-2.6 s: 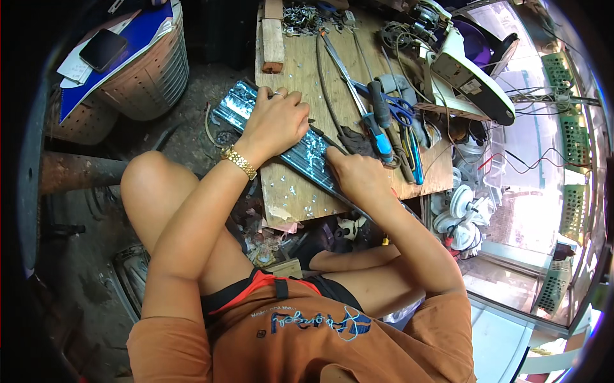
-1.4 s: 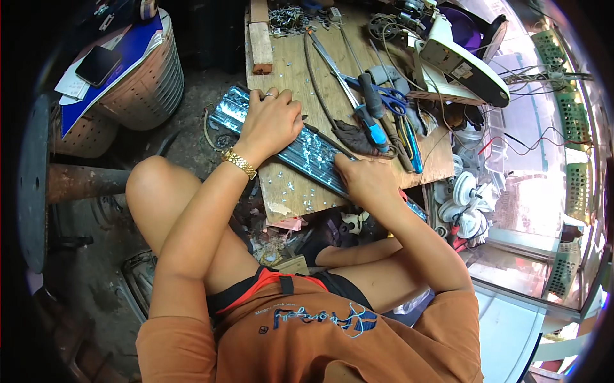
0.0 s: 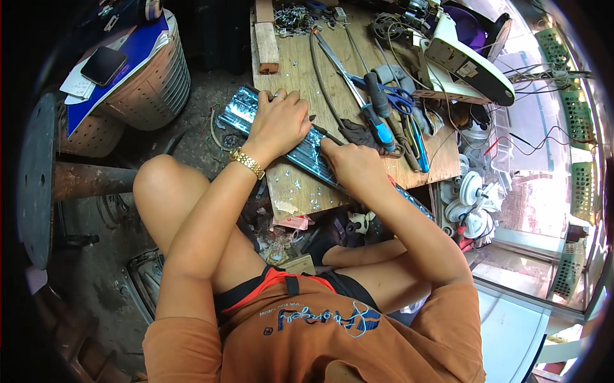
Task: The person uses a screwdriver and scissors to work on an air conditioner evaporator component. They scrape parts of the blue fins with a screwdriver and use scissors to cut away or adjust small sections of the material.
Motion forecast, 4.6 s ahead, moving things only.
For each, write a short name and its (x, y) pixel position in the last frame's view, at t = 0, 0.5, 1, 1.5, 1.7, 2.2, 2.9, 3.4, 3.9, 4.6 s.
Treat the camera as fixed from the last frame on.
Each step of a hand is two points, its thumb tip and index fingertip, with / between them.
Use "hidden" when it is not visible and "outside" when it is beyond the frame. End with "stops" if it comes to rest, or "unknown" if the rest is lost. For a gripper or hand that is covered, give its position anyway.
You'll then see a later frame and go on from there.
blue finned evaporator coil: (312, 153) (315, 154) (315, 156) (328, 160) (336, 163) (340, 168) (339, 169) (342, 169) (342, 171) (333, 168)
long screwdriver with dark handle: (367, 72) (367, 72) (367, 72) (367, 72) (367, 72) (367, 72) (388, 103) (374, 206) (414, 229) (414, 205)
red utility knife: (390, 179) (395, 178) (400, 176) hidden hidden hidden hidden (403, 164) stops
left hand: (306, 120)/(299, 114) (304, 120)/(299, 115) (306, 121)/(300, 114) (312, 124)/(303, 115) (322, 174)/(322, 148) (312, 177)/(319, 144) (305, 174)/(311, 143) (306, 174)/(315, 145) (319, 181)/(330, 134) (319, 192)/(332, 140)
right hand: (327, 154)/(330, 153) (336, 146)/(345, 143) (336, 154)/(341, 151) (366, 113)/(377, 107) (383, 98)/(393, 95) (363, 116)/(383, 99) (424, 129)/(407, 123) (384, 252)/(389, 232) (433, 267)/(437, 242) (438, 245)/(434, 219)

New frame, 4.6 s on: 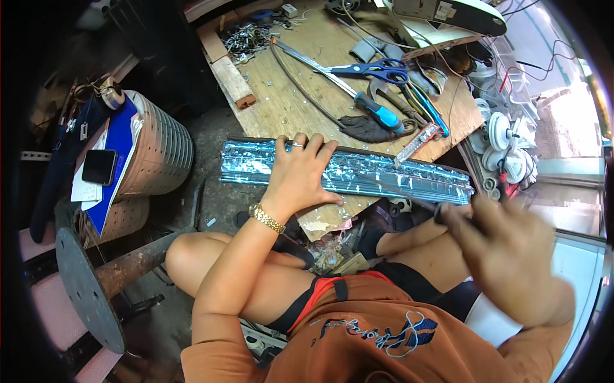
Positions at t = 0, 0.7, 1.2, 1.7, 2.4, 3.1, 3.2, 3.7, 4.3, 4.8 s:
blue finned evaporator coil: (347, 170) (355, 167) (362, 159) (363, 163) (348, 169) stops
long screwdriver with dark handle: (427, 206) (389, 230) (397, 225) (423, 223) (416, 199) (406, 211) (407, 218) (406, 213) (400, 205) (398, 194)
left hand: (342, 199)/(335, 143) (332, 191)/(332, 142) (334, 183)/(332, 126) (293, 198)/(295, 137) (298, 197)/(299, 146) (297, 197)/(299, 144) (298, 197)/(299, 144) (299, 194)/(323, 161) (303, 196)/(308, 143) (303, 197)/(308, 145)
right hand: (466, 236)/(455, 210) (401, 269)/(407, 245) (409, 260)/(414, 235) (445, 252)/(438, 226) (467, 228)/(449, 206) (447, 242)/(433, 222) (451, 247)/(437, 224) (447, 247)/(431, 229) (440, 241)/(428, 222) (446, 231)/(433, 214)

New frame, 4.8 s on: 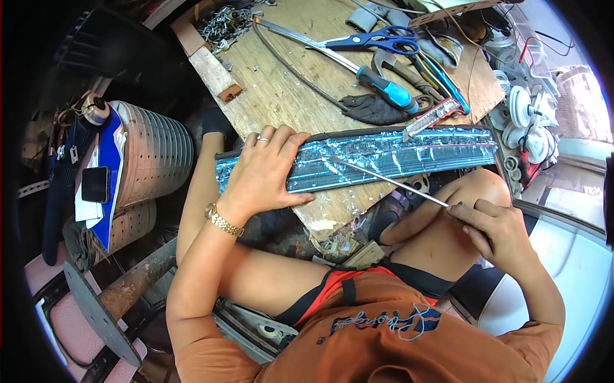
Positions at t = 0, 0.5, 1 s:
right hand: (468, 231)/(454, 213) (454, 231)/(440, 213) (459, 228)/(446, 206)

